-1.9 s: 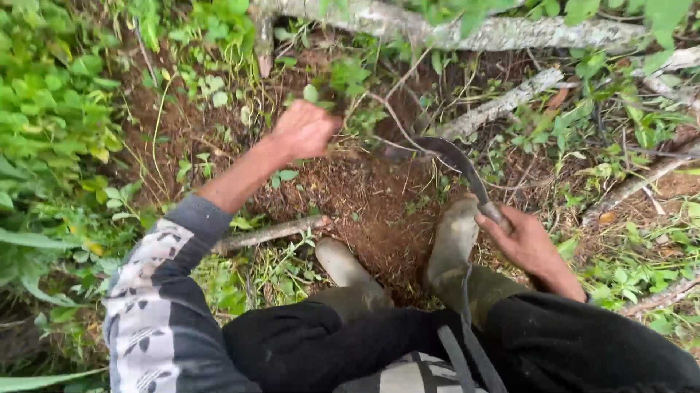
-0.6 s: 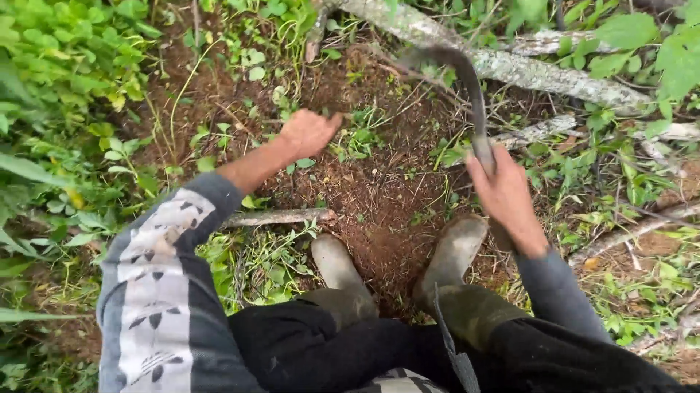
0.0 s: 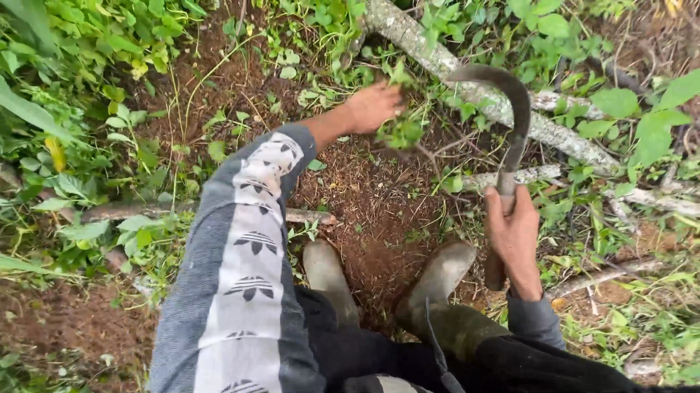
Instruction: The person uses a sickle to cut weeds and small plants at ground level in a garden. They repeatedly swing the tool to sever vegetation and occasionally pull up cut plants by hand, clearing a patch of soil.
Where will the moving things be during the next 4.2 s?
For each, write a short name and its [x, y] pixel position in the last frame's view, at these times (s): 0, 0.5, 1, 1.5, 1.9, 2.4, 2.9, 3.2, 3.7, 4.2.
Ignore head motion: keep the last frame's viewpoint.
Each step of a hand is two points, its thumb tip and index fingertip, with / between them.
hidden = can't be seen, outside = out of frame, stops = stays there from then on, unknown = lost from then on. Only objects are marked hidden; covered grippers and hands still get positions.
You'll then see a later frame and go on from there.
curved sickle with wooden handle: [513, 155] [456, 115] [465, 124] [425, 84] [385, 34] [384, 70] [384, 46] [399, 51] [379, 57] [343, 28]
bunch of leafy green weeds: [400, 118] [313, 134] [386, 98] [298, 83] [344, 22] [352, 49] [327, 60] [333, 59] [327, 97] [299, 141]
thin forked twig: [435, 158] [389, 159] [413, 154] [376, 155] [357, 148] stops
left hand: [375, 119]/[386, 113] [313, 138]/[334, 125] [363, 110]/[381, 95] [282, 96]/[298, 66] [348, 50]/outside [333, 57]/[330, 50] [312, 67]/[314, 51] [310, 71]/[311, 72] [300, 107]/[308, 96] [285, 166]/[284, 150]
right hand: [489, 194]/[495, 200] [438, 150]/[450, 156] [447, 156]/[449, 163] [417, 132]/[421, 133] [379, 68]/[388, 64] [378, 98]/[386, 105] [375, 86]/[390, 88] [380, 88]/[399, 89] [387, 104]/[397, 103] [347, 74]/[356, 70]

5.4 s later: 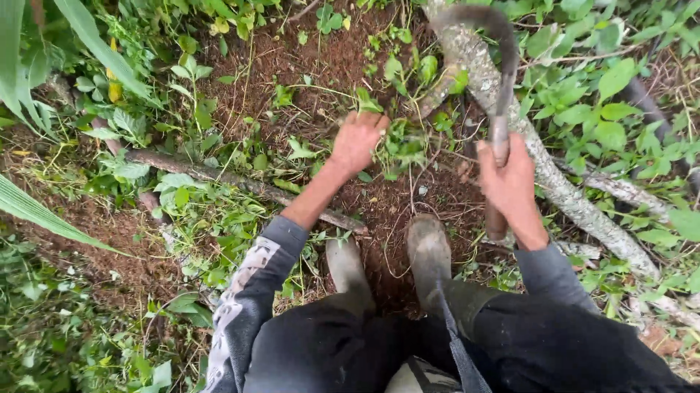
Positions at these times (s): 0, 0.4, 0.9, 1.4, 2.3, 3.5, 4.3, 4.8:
curved sickle with wooden handle: [501, 109] [503, 129] [470, 161] [468, 133] [473, 122] [492, 159] [464, 116] [498, 33]
bunch of leafy green weeds: [394, 140] [412, 112] [347, 126] [349, 149] [392, 101] [329, 107] [387, 96] [332, 62]
left hand: [377, 148]/[385, 125] [388, 135]/[430, 71] [337, 113]/[352, 108] [338, 177]/[350, 133] [376, 131]/[385, 55] [317, 96]/[328, 86] [357, 95]/[374, 83] [312, 41]/[332, 30]
right hand: [473, 155]/[484, 153] [481, 170]/[492, 169] [459, 186]/[467, 186] [449, 168]/[453, 170] [453, 161]/[453, 159] [475, 198]/[486, 193] [448, 160]/[457, 164] [465, 88]/[477, 87]

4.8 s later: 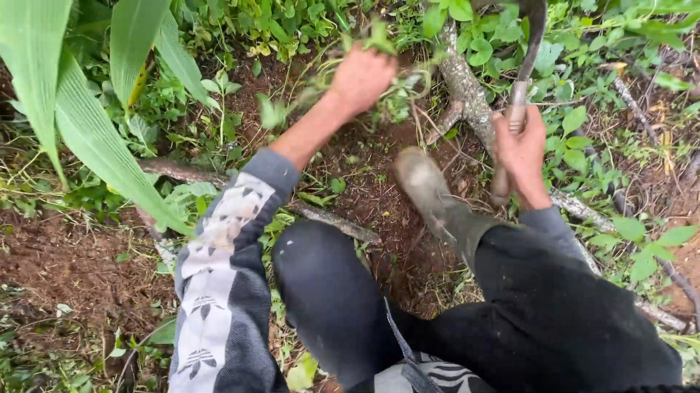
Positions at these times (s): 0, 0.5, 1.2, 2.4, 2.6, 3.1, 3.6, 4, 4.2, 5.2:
curved sickle with wooden handle: [523, 76] [475, 60] [498, 88] [454, 70] [483, 70] [451, 79] [425, 79] [353, 57] [396, 84] [355, 45]
bunch of leafy green weeds: [383, 87] [440, 20] [423, 65] [396, 62] [383, 59] [379, 98] [372, 118] [306, 79] [336, 86] [363, 103]
left hand: [369, 69]/[386, 63] [401, 54]/outside [384, 72]/[400, 53] [351, 62]/[363, 62] [346, 64]/[360, 60] [360, 122]/[362, 102] [351, 128]/[361, 112] [290, 117]/[290, 79] [299, 114]/[310, 98] [303, 133]/[308, 126]
right hand: [495, 114]/[504, 114] [470, 104]/[475, 98] [490, 123]/[494, 122] [454, 110]/[455, 107] [471, 105]/[476, 105] [455, 120]/[458, 113] [434, 123]/[437, 113] [378, 92]/[380, 81] [419, 118]/[420, 111] [381, 90]/[377, 74]

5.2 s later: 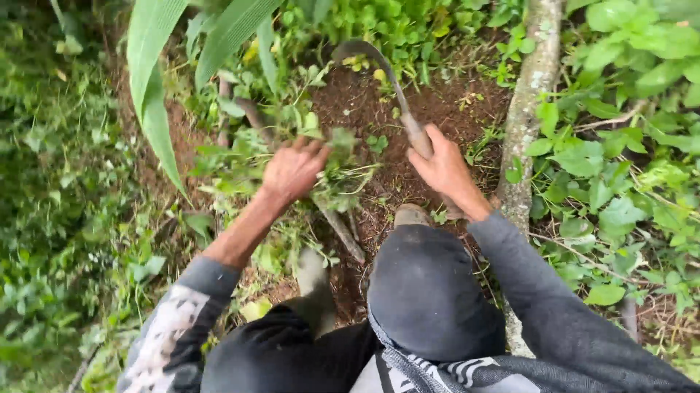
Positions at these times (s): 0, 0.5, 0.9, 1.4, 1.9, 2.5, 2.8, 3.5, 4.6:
curved sickle with wooden handle: [404, 107] [390, 154] [324, 141] [321, 141] [476, 98] [467, 65] [489, 68] [449, 75] [456, 77]
bunch of leafy green weeds: [330, 177] [321, 196] [242, 199] [246, 185] [252, 161] stops
clump of clover-like weeds: [394, 38] [394, 38] [394, 38] [394, 38] [394, 38] [414, 23] [410, 24] [382, 34] [387, 47]
left hand: [307, 161]/[318, 157] [318, 186]/[335, 179] [282, 213]/[256, 189] [295, 204]/[267, 176] [416, 115]/[429, 89] [404, 45]/[401, 29] [401, 50]/[399, 30] [390, 68]/[393, 51] [395, 63]/[398, 43]
right hand: [404, 157]/[413, 141] [406, 195]/[412, 175] [349, 173]/[354, 163] [331, 173]/[343, 170] [447, 136]/[456, 137] [449, 105]/[455, 111] [459, 115]/[464, 120] [437, 109]/[447, 117] [440, 106]/[443, 108]

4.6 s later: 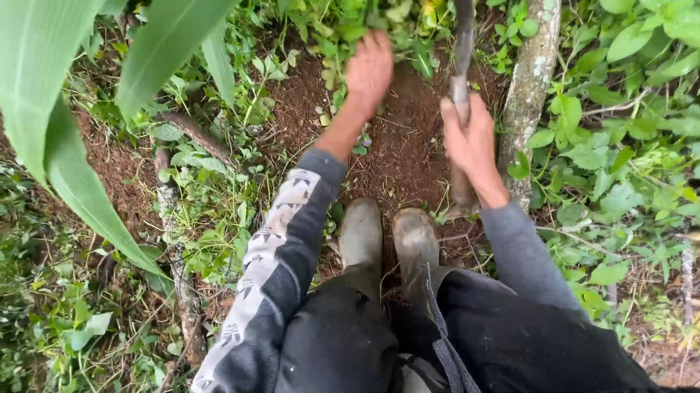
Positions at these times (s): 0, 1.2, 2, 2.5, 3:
curved sickle with wooden handle: [462, 70] [454, 79] [435, 81] [410, 55] [415, 24]
clump of clover-like weeds: [366, 31] [367, 52] [354, 105] [351, 96] [338, 56]
left hand: [373, 48]/[375, 23] [390, 41]/outside [352, 101]/[357, 89] [364, 104]/[375, 75] [342, 20]/[336, 7]
right hand: [444, 105]/[446, 107] [442, 114]/[449, 122] [424, 106]/[431, 117] [400, 84]/[405, 96] [411, 62]/[420, 68]

